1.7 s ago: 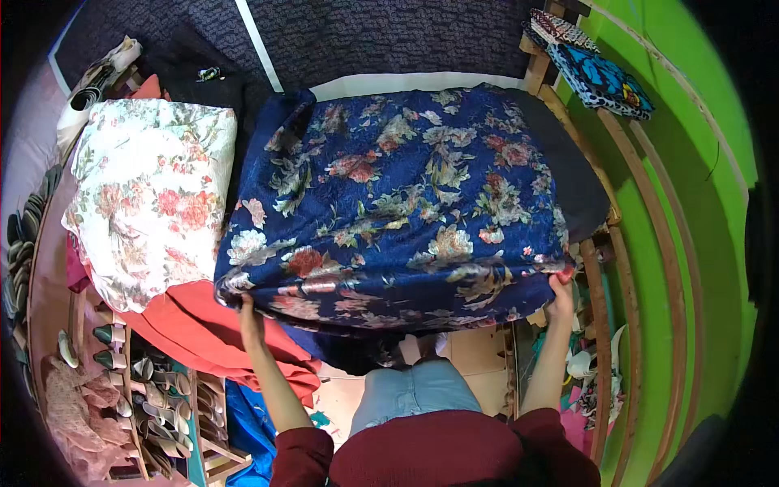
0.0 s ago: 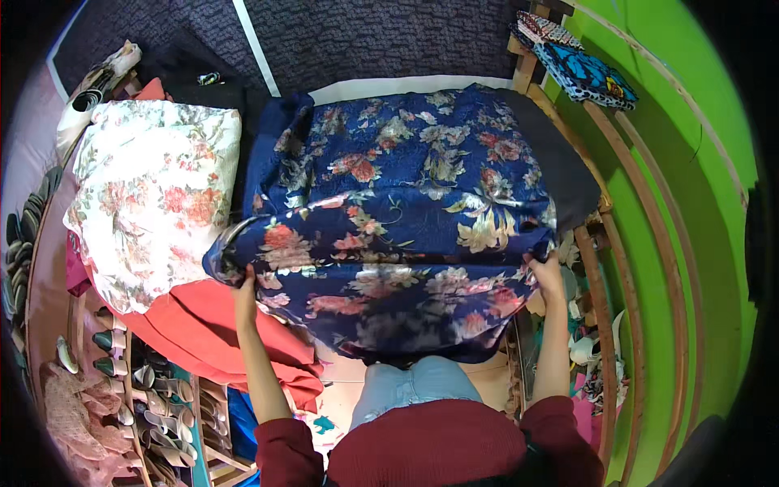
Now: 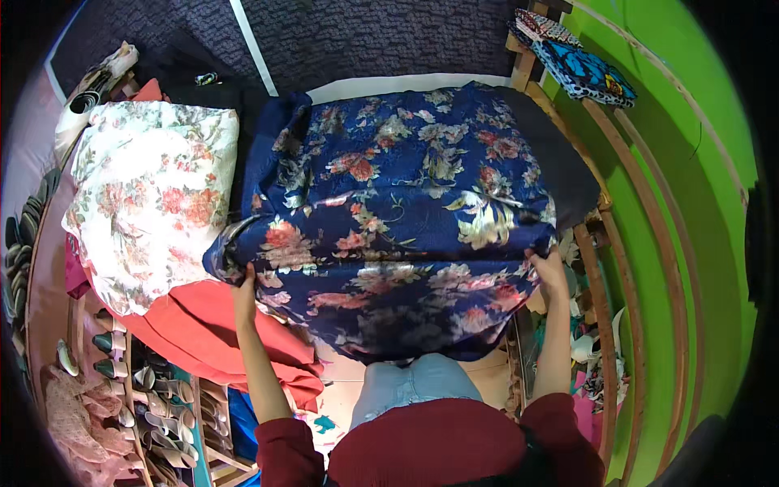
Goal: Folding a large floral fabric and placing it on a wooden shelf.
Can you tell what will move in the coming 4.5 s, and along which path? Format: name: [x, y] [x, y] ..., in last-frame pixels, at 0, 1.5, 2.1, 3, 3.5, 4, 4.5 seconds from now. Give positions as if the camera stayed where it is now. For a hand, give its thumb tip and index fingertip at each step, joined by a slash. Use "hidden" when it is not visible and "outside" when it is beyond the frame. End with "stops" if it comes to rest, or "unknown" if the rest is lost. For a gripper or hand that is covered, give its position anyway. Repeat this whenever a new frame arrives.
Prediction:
large blue floral fabric: [389, 219] [400, 213] [398, 206] [393, 211] [395, 190] [422, 156] [410, 161]
left hand: [245, 264]/[240, 260] [321, 284]/[294, 272] [278, 304]/[277, 300] [253, 247]/[251, 252] [278, 233]/[273, 227] [418, 179]/[405, 156] [397, 219]/[352, 192]
right hand: [526, 249]/[532, 238] [501, 259]/[534, 243] [517, 274]/[518, 268] [490, 217]/[503, 198] [485, 198]/[492, 188] [390, 121]/[387, 130] [358, 127]/[362, 110]

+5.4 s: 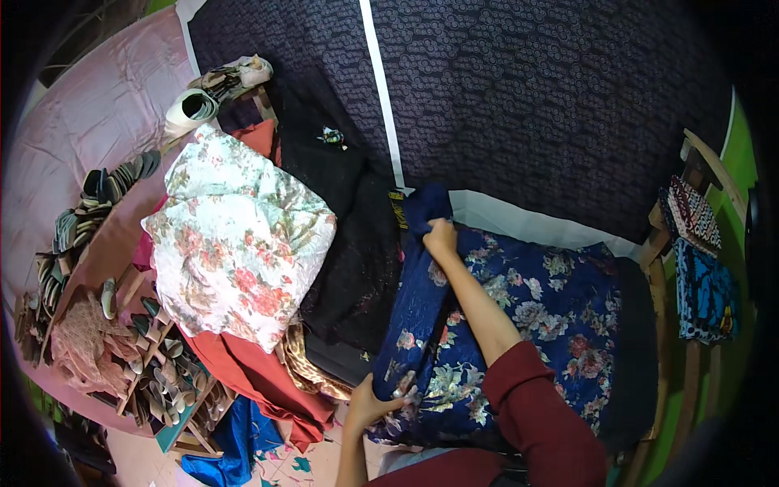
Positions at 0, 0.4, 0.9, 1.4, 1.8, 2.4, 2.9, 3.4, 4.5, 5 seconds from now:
large blue floral fabric: [487, 329] [505, 330] [526, 342] [538, 321] [524, 327] [552, 317] [554, 341] [566, 357] [544, 376] [535, 398]
left hand: [407, 399]/[381, 374] [416, 409]/[415, 376] [461, 416]/[483, 389] [471, 416]/[490, 394] [461, 430]/[481, 394] [539, 433]/[567, 395] [541, 437]/[566, 401] [525, 440]/[540, 402] [450, 479]/[453, 465] [485, 443]/[480, 434]
right hand: [432, 234]/[432, 230] [511, 233]/[509, 220] [526, 252]/[550, 239] [484, 239]/[489, 231] [530, 235]/[549, 233] [591, 223]/[596, 211] [604, 289]/[621, 276] [499, 458]/[515, 450] [468, 455]/[497, 456] [502, 482]/[512, 462]

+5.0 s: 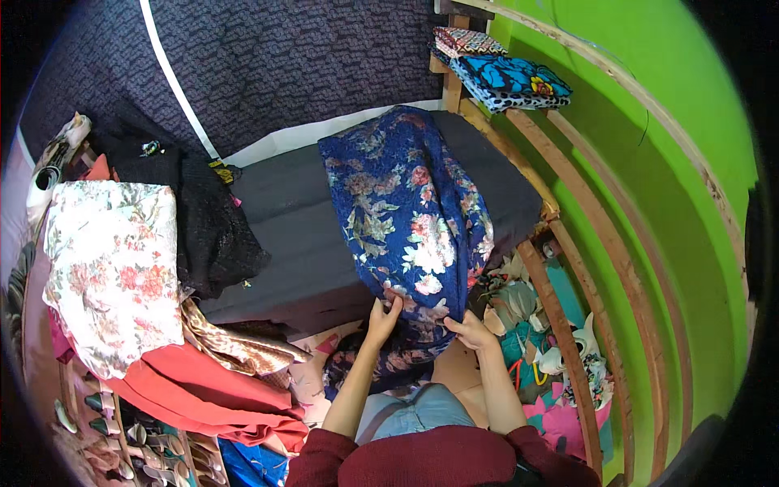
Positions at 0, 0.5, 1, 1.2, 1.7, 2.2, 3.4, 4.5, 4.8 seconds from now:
large blue floral fabric: [408, 237] [415, 239] [409, 235] [409, 237] [406, 227] [396, 205] [366, 195] stops
left hand: [400, 301]/[392, 300] [392, 290]/[385, 288] [383, 303]/[376, 302] [381, 307]/[374, 300] [377, 223]/[351, 226] [374, 191]/[368, 193] [326, 137]/[328, 143] [313, 262]/[323, 238] [294, 210]/[302, 210]
right hand: [444, 320]/[440, 302] [488, 287]/[490, 274] [471, 270]/[471, 270] [480, 274]/[482, 271] [446, 195]/[465, 188] [434, 176]/[459, 175] [372, 117]/[374, 123] [459, 187]/[444, 172] [387, 137]/[393, 150]

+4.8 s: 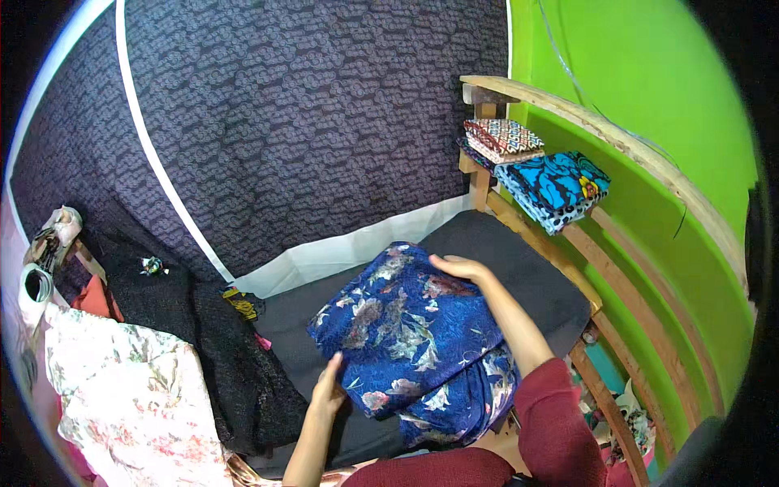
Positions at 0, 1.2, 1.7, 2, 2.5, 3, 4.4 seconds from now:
large blue floral fabric: [414, 338] [455, 385] [448, 379] [433, 371] [426, 366] [422, 363] [425, 313]
left hand: [337, 360]/[342, 354] outside/[428, 458] [345, 353]/[338, 363] [361, 320]/[343, 337] [333, 322]/[333, 339] [339, 317]/[340, 327] [325, 306]/[315, 284]
right hand: [426, 264]/[427, 270] [553, 408]/[544, 406] [490, 304]/[486, 300] [451, 270]/[462, 280] [460, 266]/[472, 272] [456, 261]/[465, 267] [465, 236]/[468, 216]

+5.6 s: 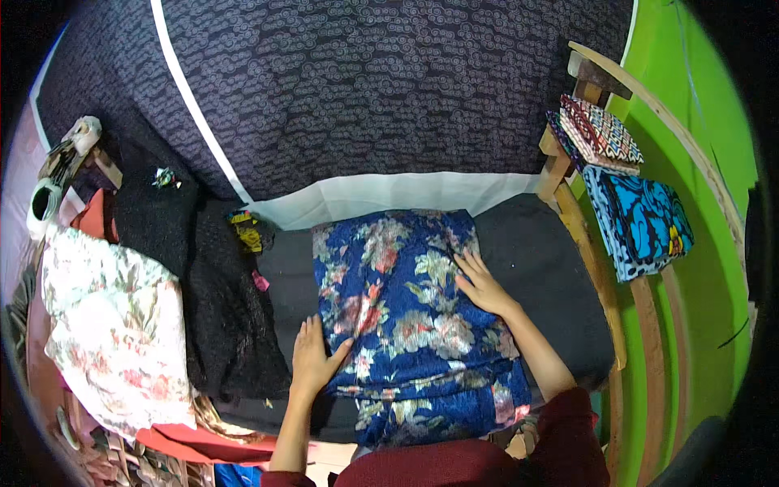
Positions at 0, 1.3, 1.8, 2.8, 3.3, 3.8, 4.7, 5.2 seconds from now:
large blue floral fabric: [414, 323] [435, 319] [420, 338] [433, 375] [445, 417] [423, 378] [418, 336] [418, 336]
left hand: [349, 344]/[320, 319] [347, 473]/[320, 400] [381, 475]/[370, 458] outside outside outside [345, 459]/[332, 449] [315, 298]/[308, 299]
right hand: [459, 280]/[458, 255] [617, 390]/[611, 379] [517, 451]/[488, 445] outside outside outside [466, 486]/[466, 464] [512, 278]/[508, 274]

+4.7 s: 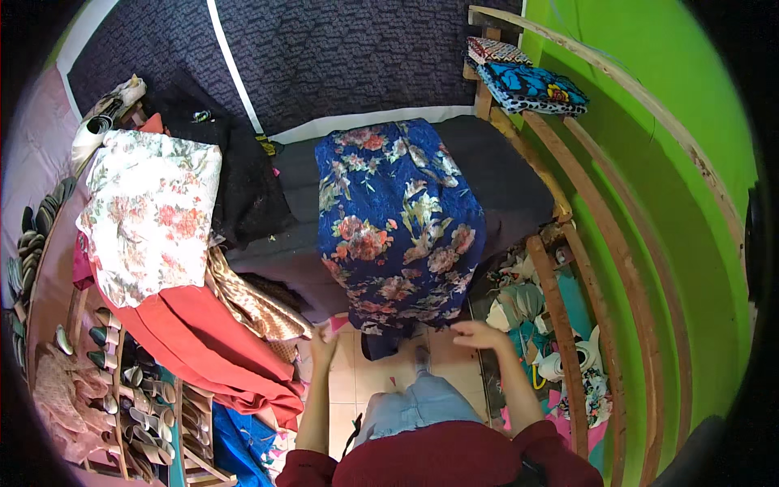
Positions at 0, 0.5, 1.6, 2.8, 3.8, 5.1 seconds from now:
large blue floral fabric: [399, 231] [399, 231] [406, 223] [404, 212] [375, 119] [394, 202]
left hand: [339, 333]/[327, 326] [319, 158]/[313, 170] [332, 142]/[335, 159] [354, 175]/[329, 190] [332, 63]/[325, 58] [339, 259]/[313, 247]
right hand: [455, 344]/[452, 326] [453, 143]/[451, 144] [449, 135]/[460, 145] [446, 166]/[463, 157] [407, 50]/[407, 54] [479, 223]/[485, 210]

